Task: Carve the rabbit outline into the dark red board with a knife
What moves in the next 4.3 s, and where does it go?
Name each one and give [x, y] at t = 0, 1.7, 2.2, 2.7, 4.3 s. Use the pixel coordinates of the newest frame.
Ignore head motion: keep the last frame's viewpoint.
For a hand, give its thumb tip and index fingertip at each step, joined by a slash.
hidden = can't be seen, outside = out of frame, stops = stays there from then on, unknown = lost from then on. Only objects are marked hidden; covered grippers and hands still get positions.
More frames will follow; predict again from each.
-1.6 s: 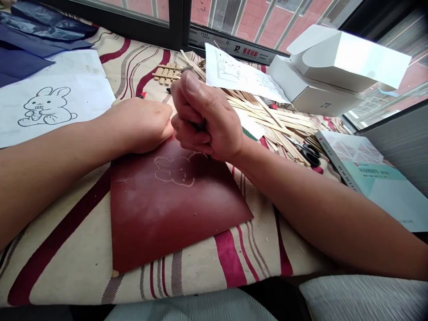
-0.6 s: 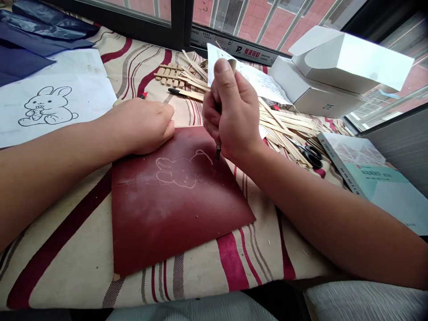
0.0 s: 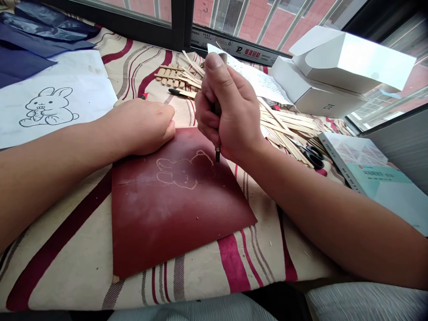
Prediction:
carving knife: [219, 111] [207, 116] [211, 116] [230, 126] [231, 96]
right hand: [192, 52]/[216, 98] [176, 43]/[203, 113] [185, 62]/[202, 110] [227, 71]/[225, 101] [211, 27]/[221, 84]

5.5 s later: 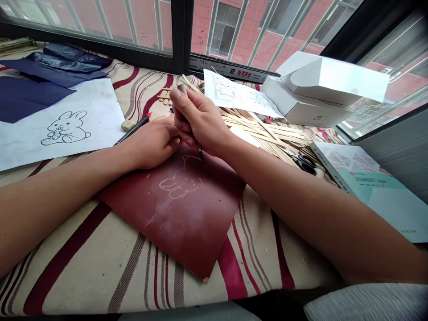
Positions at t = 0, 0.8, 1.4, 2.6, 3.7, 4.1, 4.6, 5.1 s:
carving knife: [191, 122] [182, 124] [184, 124] [188, 123] [230, 120] [224, 101] [197, 123] [193, 122]
right hand: [160, 69]/[181, 113] [140, 93]/[169, 126] [157, 93]/[180, 121] [170, 65]/[186, 121] [197, 98]/[217, 120] [187, 63]/[212, 100] [166, 53]/[195, 112] [159, 59]/[191, 111]

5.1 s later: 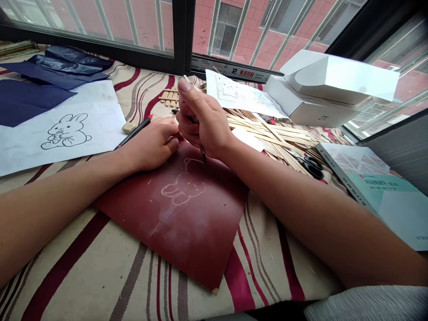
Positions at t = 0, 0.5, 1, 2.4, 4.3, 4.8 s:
carving knife: [197, 125] [183, 133] hidden [194, 128] [200, 122] [187, 133]
left hand: [176, 142]/[183, 144] [184, 138]/[182, 146] [178, 140]/[183, 142] [178, 142]/[182, 143] [178, 138]/[182, 143] [186, 139]/[183, 148]
right hand: [161, 60]/[194, 113] [141, 82]/[180, 132] unknown

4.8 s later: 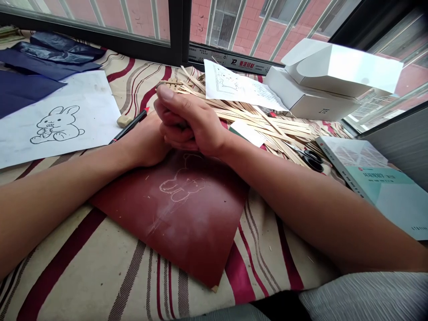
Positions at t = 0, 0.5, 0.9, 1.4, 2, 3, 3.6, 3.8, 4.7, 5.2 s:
carving knife: [185, 125] [206, 118] [207, 113] [201, 117] [198, 118] [189, 120] [198, 120] [207, 113] [192, 128] [219, 151]
left hand: [184, 133]/[181, 142] [176, 133]/[180, 136] stops
right hand: [141, 88]/[185, 122] [190, 64]/[205, 108] [183, 44]/[204, 106] [161, 49]/[199, 108] [158, 42]/[196, 110] [151, 67]/[183, 113] [185, 68]/[194, 110] [199, 51]/[205, 104] [160, 78]/[184, 119] [180, 137]/[200, 136]

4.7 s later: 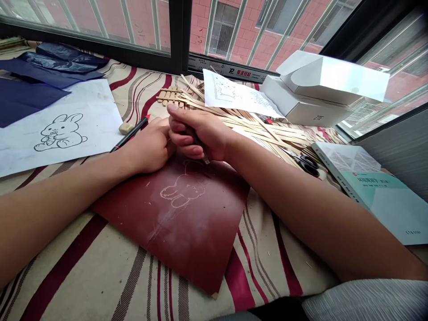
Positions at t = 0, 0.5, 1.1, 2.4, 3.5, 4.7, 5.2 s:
dark red board: [179, 208] [179, 207] [176, 210] [175, 215] hidden [173, 215] [174, 215]
carving knife: [192, 136] [218, 158] [199, 126] [183, 127] [175, 134] [190, 125] [183, 129]
left hand: [179, 140]/[184, 144] [178, 140]/[181, 144] [172, 140]/[170, 144] [171, 138]/[169, 136] unknown
right hand: [162, 90]/[185, 128] [180, 144]/[200, 143] [169, 50]/[195, 109] [141, 59]/[173, 121] [121, 87]/[162, 127] [155, 45]/[189, 115] [129, 48]/[189, 118]

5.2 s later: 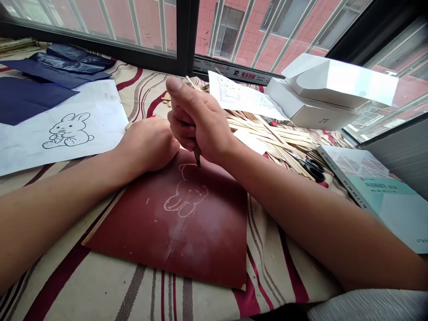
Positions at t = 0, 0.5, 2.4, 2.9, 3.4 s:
right hand: [142, 48]/[196, 119] [137, 75]/[188, 124] [167, 59]/[187, 119] [135, 86]/[183, 138] [149, 83]/[181, 130]

